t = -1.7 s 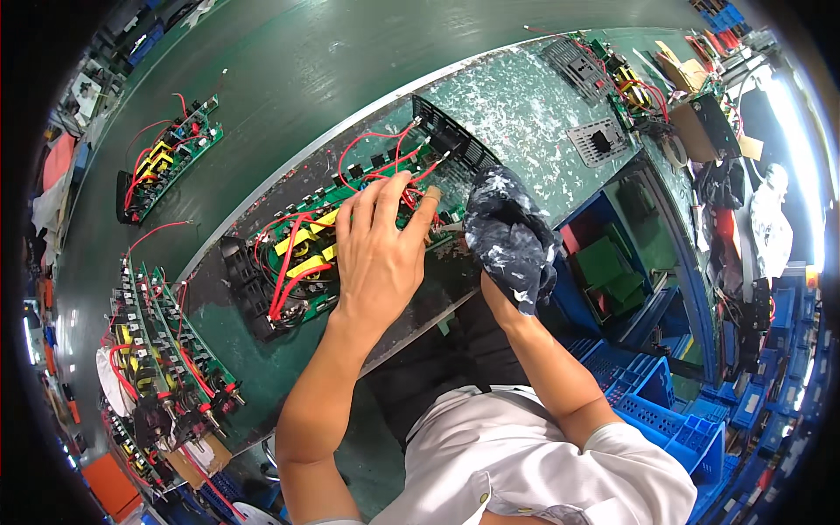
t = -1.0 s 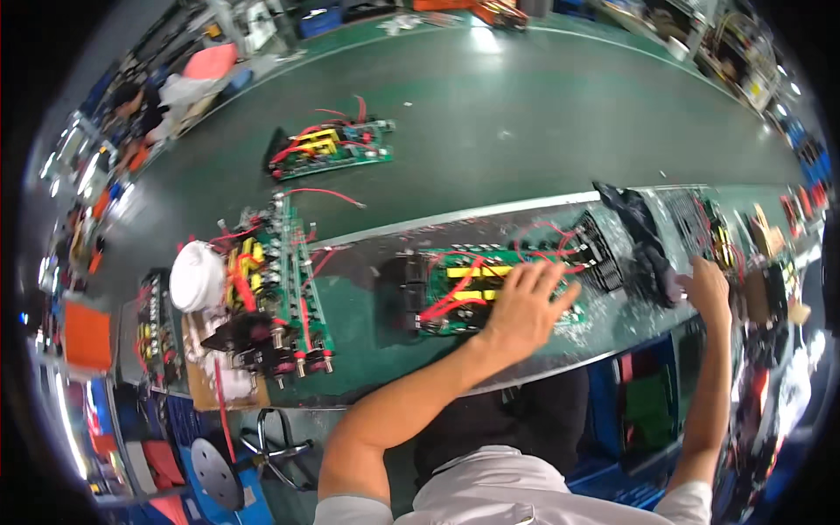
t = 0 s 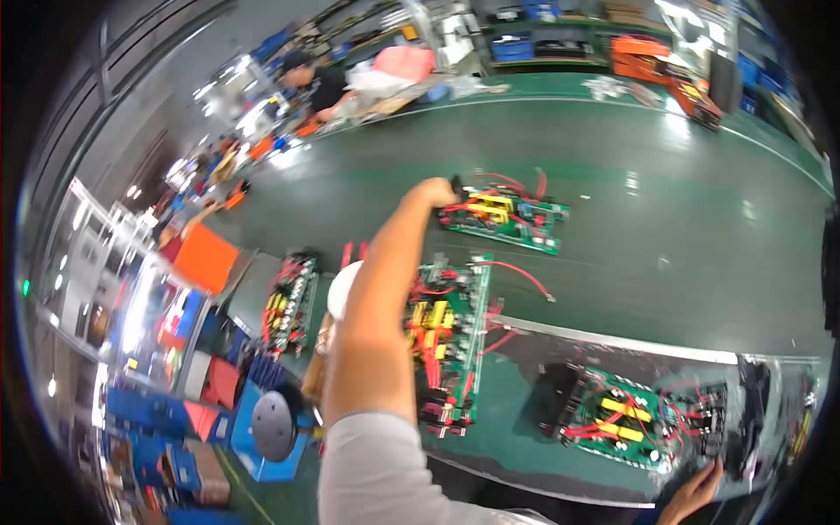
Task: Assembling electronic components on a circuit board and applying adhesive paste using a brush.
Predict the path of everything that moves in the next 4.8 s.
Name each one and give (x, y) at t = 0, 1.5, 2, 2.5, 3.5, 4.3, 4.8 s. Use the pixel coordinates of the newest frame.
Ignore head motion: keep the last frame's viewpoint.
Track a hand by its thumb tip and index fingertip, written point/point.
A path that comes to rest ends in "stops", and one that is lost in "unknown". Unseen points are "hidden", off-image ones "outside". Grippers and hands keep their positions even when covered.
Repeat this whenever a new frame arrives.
green circuit board with red wires: (503, 217) (266, 221) (253, 260) (329, 275) (409, 316) (394, 325) (394, 325)
left hand: (455, 202)/(444, 199) (231, 239)/(235, 256) (224, 287)/(227, 304) (269, 292)/(274, 299) (313, 304)/(319, 315) (283, 335)/(285, 320) (393, 457)/(384, 451)
right hand: (713, 461)/(719, 455) (706, 455)/(720, 434) (707, 448)/(717, 434) (707, 448)/(716, 435) (693, 451)/(700, 442) (698, 445)/(702, 436) (701, 433)/(709, 422)

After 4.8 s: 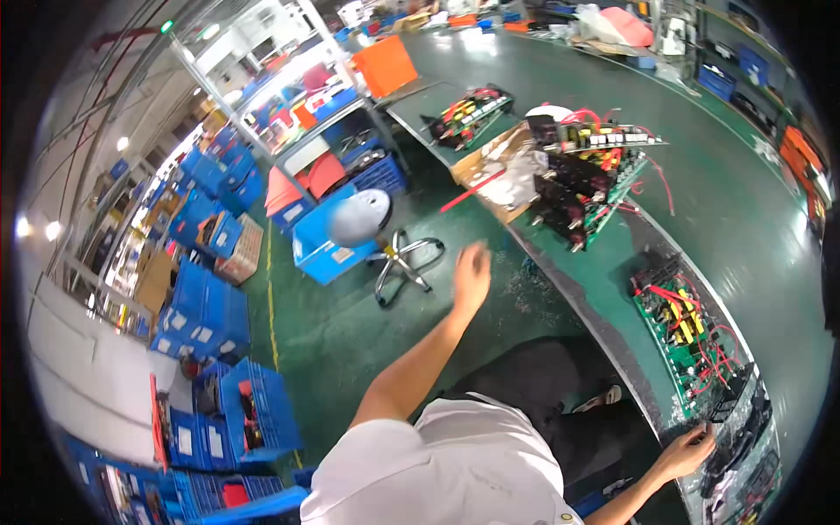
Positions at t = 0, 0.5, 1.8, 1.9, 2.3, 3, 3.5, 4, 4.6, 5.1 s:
left hand: (488, 259)/(485, 250) (466, 364)/(466, 361) (493, 319)/(492, 309) (501, 316)/(498, 306) (498, 301)/(495, 298) (422, 333)/(423, 330) (359, 408)/(364, 409) (305, 363)/(309, 364) (272, 408)/(278, 411) (321, 402)/(327, 401)
right hand: (705, 425)/(712, 424) (701, 430)/(704, 430) (636, 401)/(638, 399) (595, 338)/(594, 339) (571, 316)/(594, 286) (596, 320)/(612, 277) (467, 243)/(473, 235) (342, 236)/(343, 234) (291, 286)/(291, 284) (245, 352)/(246, 352)

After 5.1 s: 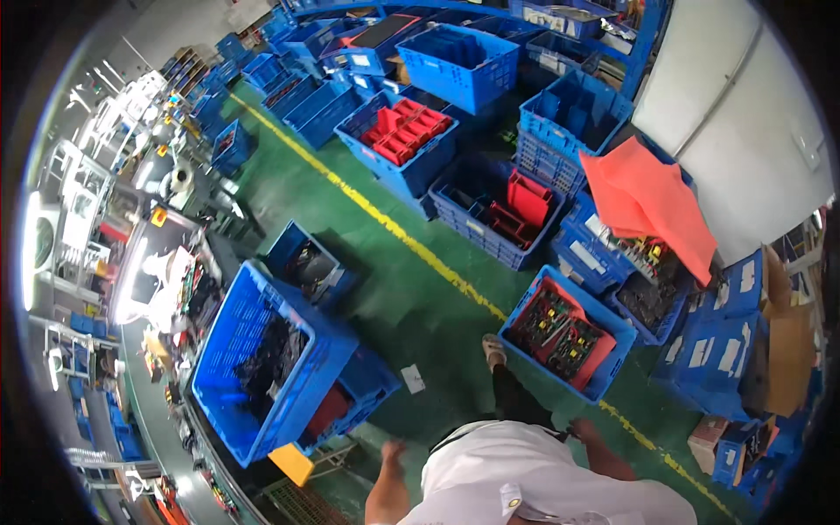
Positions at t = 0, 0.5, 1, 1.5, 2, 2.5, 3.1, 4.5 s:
left hand: (407, 447)/(404, 448) (429, 381)/(425, 378) (455, 454)/(456, 455) (523, 465)/(524, 464) (566, 497)/(564, 495) (583, 419)/(582, 413) (563, 423)/(559, 418) (572, 493)/(582, 492)
right hand: (566, 431)/(569, 428) (529, 283)/(528, 289) (550, 311)/(551, 315) (504, 292)/(510, 287) (462, 421)/(463, 416) (434, 497)/(434, 494) (537, 524)/(533, 519) outside

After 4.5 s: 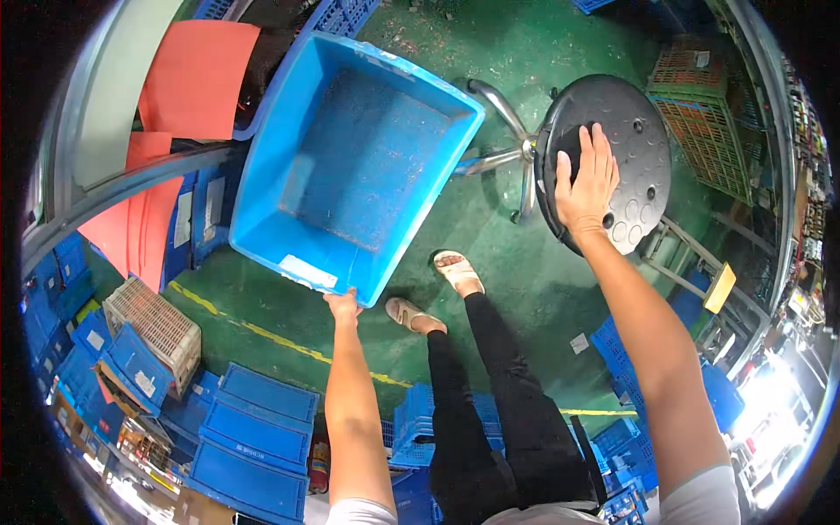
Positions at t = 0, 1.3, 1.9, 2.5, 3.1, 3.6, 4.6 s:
light blue plastic bin: (354, 164) (345, 208) (346, 283) (263, 274) stops
red foam sheet: hidden hidden hidden (126, 183) (220, 255) (357, 320) (362, 231)
bunch of red foam sheets: (134, 226) (134, 226) (134, 226) (134, 226) (134, 226) (108, 192) (129, 209)
left hand: (352, 290)/(332, 286) (375, 300)/(355, 304) (396, 354)/(381, 345) (145, 244)/(131, 233) (180, 330)/(173, 316) (132, 228)/(129, 233) (127, 236)/(132, 237)
right hand: (564, 155)/(585, 128) (566, 135)/(584, 110) (554, 302)/(556, 283) (504, 411)/(502, 415) (252, 330)/(271, 313) (373, 398)/(384, 385) (352, 280)/(358, 276)

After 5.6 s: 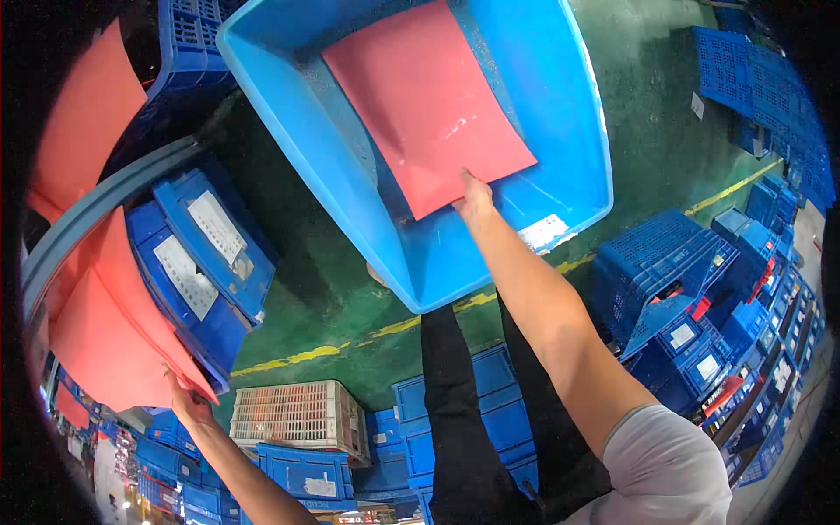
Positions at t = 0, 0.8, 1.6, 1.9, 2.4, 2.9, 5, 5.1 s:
light blue plastic bin: (420, 138) (398, 112) (686, 147) (690, 53) outside stops
red foam sheet: (428, 108) outside stops
bunch of red foam sheets: (115, 328) (75, 388) stops
left hand: (159, 364)/(171, 361) (354, 242)/(328, 235) (668, 205)/(659, 179) (680, 69)/(669, 52) (588, 27)/(565, 23) (625, 228)/(614, 228) unknown
right hand: (460, 166)/(462, 163) (507, 218)/(508, 218) (691, 251)/(687, 252) (713, 152)/(710, 154) (650, 91)/(647, 101) (703, 210)/(701, 212) (777, 123)/(776, 117) (799, 130)/(797, 119)

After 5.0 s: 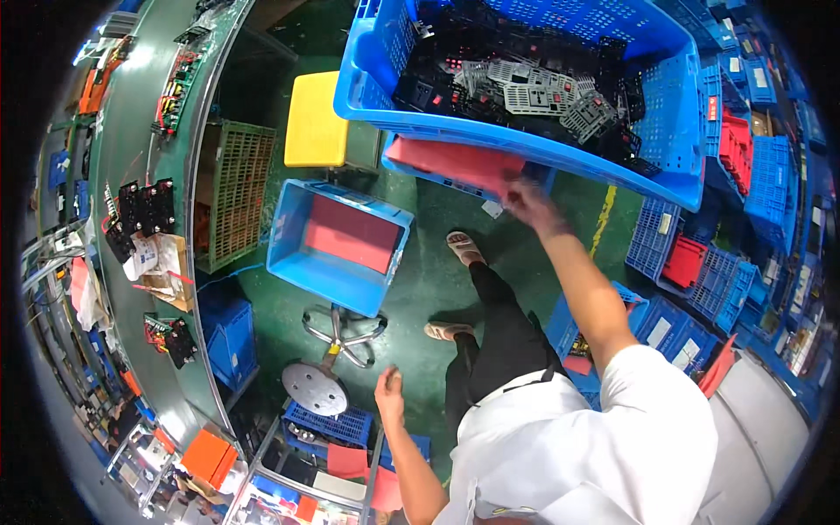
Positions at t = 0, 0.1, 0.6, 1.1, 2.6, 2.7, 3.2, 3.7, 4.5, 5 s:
red foam sheet: (457, 163) (437, 204) (353, 377) (373, 419) (415, 378) (416, 392) (358, 479) (388, 471) (365, 413) (353, 388)
bunch of red foam sheets: (386, 490) (386, 490) (386, 490) (386, 490) (389, 497) (392, 502) (405, 504) (422, 484) (420, 433) (398, 348)
left hand: (399, 376)/(393, 368) (397, 366)/(389, 355) (377, 401)/(364, 391) (407, 400)/(395, 393) (407, 470)/(419, 470) (413, 476)/(420, 474) (428, 467)/(428, 464) (441, 443)/(437, 438) (375, 445)/(383, 422) (361, 370)/(364, 354)
right hand: (499, 196)/(495, 182) (479, 260)/(466, 248) (419, 386)/(411, 376) (424, 408)/(401, 397) (407, 427)/(401, 411) (403, 431)/(401, 421) (384, 484)/(379, 476) (429, 452)/(427, 444) (436, 397)/(427, 375) (416, 387)/(402, 340)

